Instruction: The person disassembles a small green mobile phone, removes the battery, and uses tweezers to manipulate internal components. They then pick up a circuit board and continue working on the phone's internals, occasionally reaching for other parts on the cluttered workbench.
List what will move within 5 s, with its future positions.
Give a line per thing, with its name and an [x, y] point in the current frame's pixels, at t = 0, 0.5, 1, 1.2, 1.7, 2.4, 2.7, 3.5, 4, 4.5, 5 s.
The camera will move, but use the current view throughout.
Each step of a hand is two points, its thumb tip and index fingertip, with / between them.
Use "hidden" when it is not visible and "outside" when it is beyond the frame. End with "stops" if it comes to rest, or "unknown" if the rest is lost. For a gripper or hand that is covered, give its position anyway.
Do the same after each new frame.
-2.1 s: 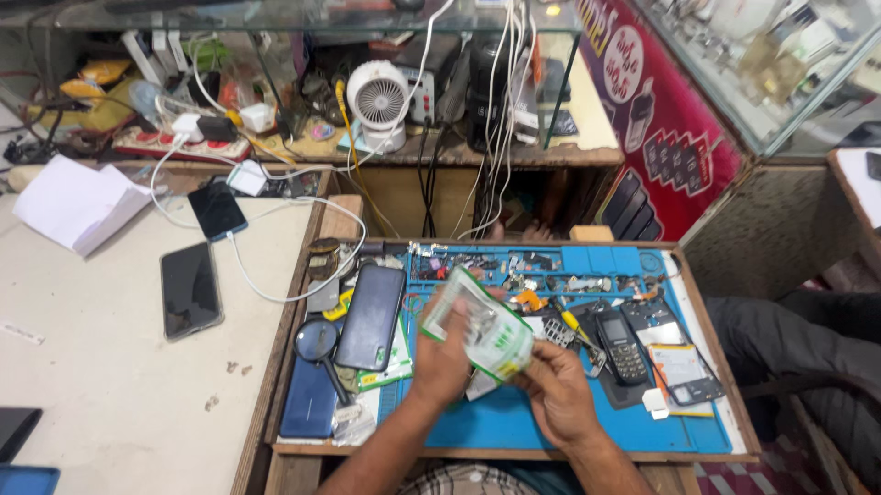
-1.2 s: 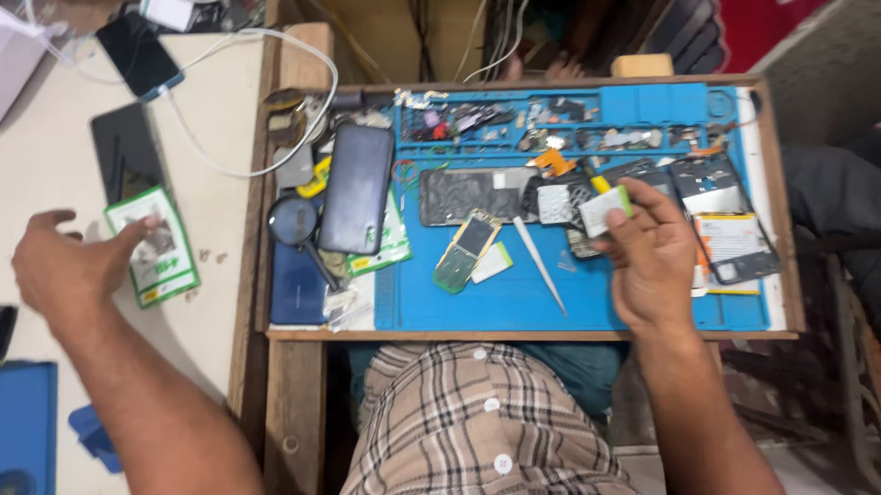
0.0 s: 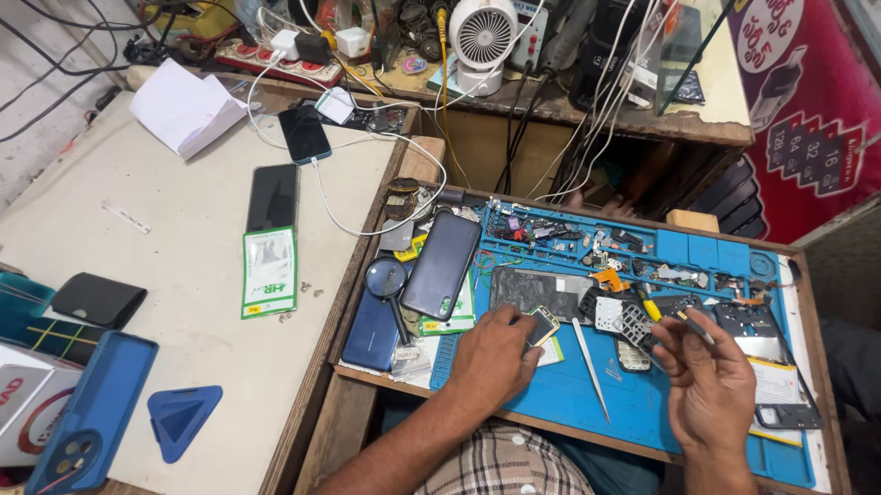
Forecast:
white and green phone battery: [695, 327] [663, 338] [665, 319] [636, 329] [564, 313] [551, 308] [555, 308] [525, 316] [553, 320] [556, 310] [559, 310]
green phone circuit board with screen: [538, 329] [554, 323] [566, 310] [562, 308] [556, 319] [548, 315] [552, 314] [523, 319] [552, 325] [553, 315] [557, 312]
left hand: [538, 355]/[532, 323] [551, 329]/[552, 313] [549, 297]/[579, 294] [542, 298]/[573, 294] [534, 299]/[565, 299] [526, 299]/[552, 303] [526, 298]/[549, 300] [482, 301]/[509, 294] [527, 308]/[549, 309] [533, 300]/[558, 301] [535, 299]/[558, 297]
right hand: [693, 339]/[691, 317] [697, 361]/[673, 318] [679, 341]/[671, 301] [636, 337]/[631, 315] [573, 314]/[577, 286] [566, 345]/[561, 304] [559, 342]/[559, 306] [564, 354]/[565, 325] [571, 356]/[571, 324] [571, 339]/[569, 311] [571, 336]/[573, 310]

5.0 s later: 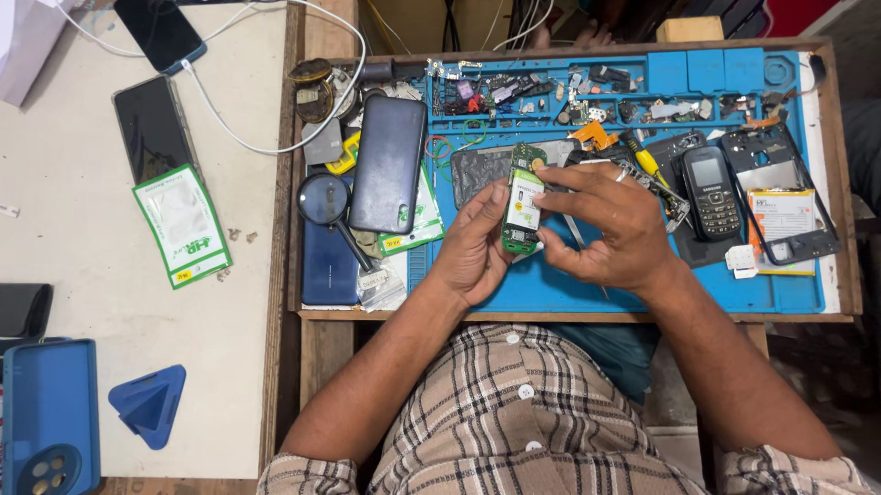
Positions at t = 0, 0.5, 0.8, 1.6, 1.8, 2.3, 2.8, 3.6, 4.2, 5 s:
white and green phone battery: [524, 201] [525, 206] [529, 206] [545, 203] [537, 199] [541, 210] [573, 216] hidden hidden hidden
green phone circuit board with screen: [523, 203] [524, 206] [528, 206] [539, 202] [533, 202] [535, 207] [563, 218] [560, 234] [518, 228] [505, 222]
metal tweezers: [578, 239] [578, 239] [578, 239] [578, 239] [578, 239] [578, 239] [578, 239] [578, 239] [578, 239] [588, 286]
left hand: [495, 192]/[522, 182] [495, 194]/[520, 182] [500, 194]/[524, 184] [521, 205]/[535, 177] [507, 228]/[512, 197] [510, 225]/[511, 194] [545, 231]/[539, 198] [551, 243]/[542, 183] [516, 239]/[501, 203] [506, 231]/[496, 200]
right hand: [542, 231]/[540, 201] [543, 236]/[544, 208] [546, 237]/[545, 208] [548, 251]/[568, 216] [545, 252]/[565, 220] [551, 259]/[580, 211] [562, 276]/[587, 218] [555, 294]/[614, 225] [571, 276]/[597, 267] [559, 274]/[561, 260]

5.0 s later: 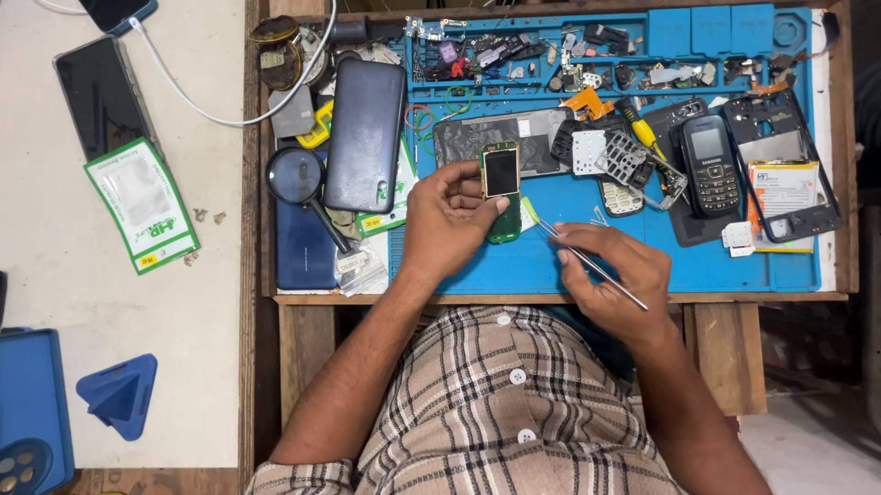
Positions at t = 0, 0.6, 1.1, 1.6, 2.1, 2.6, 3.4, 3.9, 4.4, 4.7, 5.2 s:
metal tweezers: [591, 264] [565, 256] [571, 254] stops
right hand: [560, 251]/[562, 236] [541, 245]/[542, 227] [542, 243]/[544, 227] [544, 243]/[543, 228] [545, 243]/[542, 227] [543, 245]/[541, 228] [543, 243]/[539, 225] stops

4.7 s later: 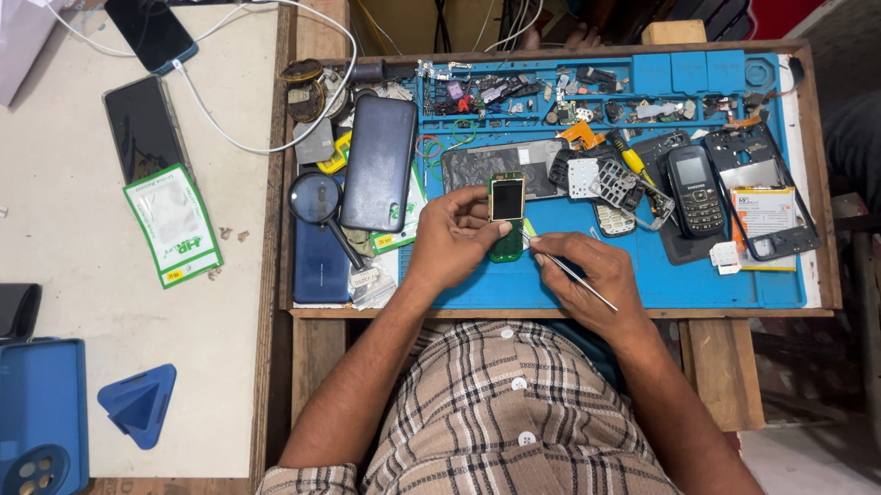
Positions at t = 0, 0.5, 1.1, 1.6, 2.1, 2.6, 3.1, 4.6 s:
metal tweezers: [569, 271] [570, 271] [569, 275] [569, 271] [570, 270] [600, 268] [630, 256] [591, 245]
right hand: [542, 261]/[536, 241] [542, 257]/[537, 239] [531, 253]/[532, 240] [536, 253]/[533, 241] [536, 254]/[534, 239] [558, 247]/[558, 234] [584, 240]/[579, 232] [553, 233]/[555, 231]

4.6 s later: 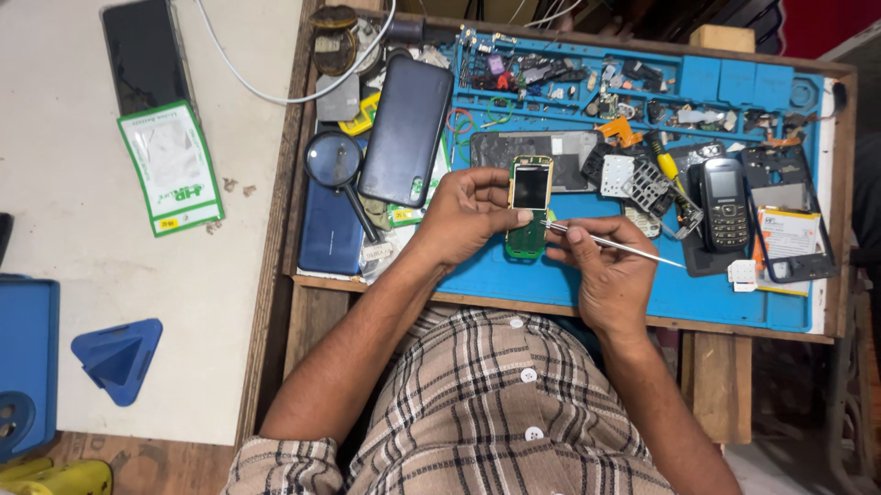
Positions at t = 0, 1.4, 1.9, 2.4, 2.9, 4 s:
green phone circuit board with screen: [529, 208] [512, 195] stops
metal tweezers: [611, 243] [593, 227] [603, 229] [597, 234] stops
left hand: [524, 218]/[524, 182] [508, 207]/[506, 173] [520, 207]/[518, 173] [511, 210]/[510, 172] stops
right hand: [574, 228]/[575, 225] [554, 213]/[552, 212] [563, 215]/[565, 213] [555, 219]/[556, 216] stops

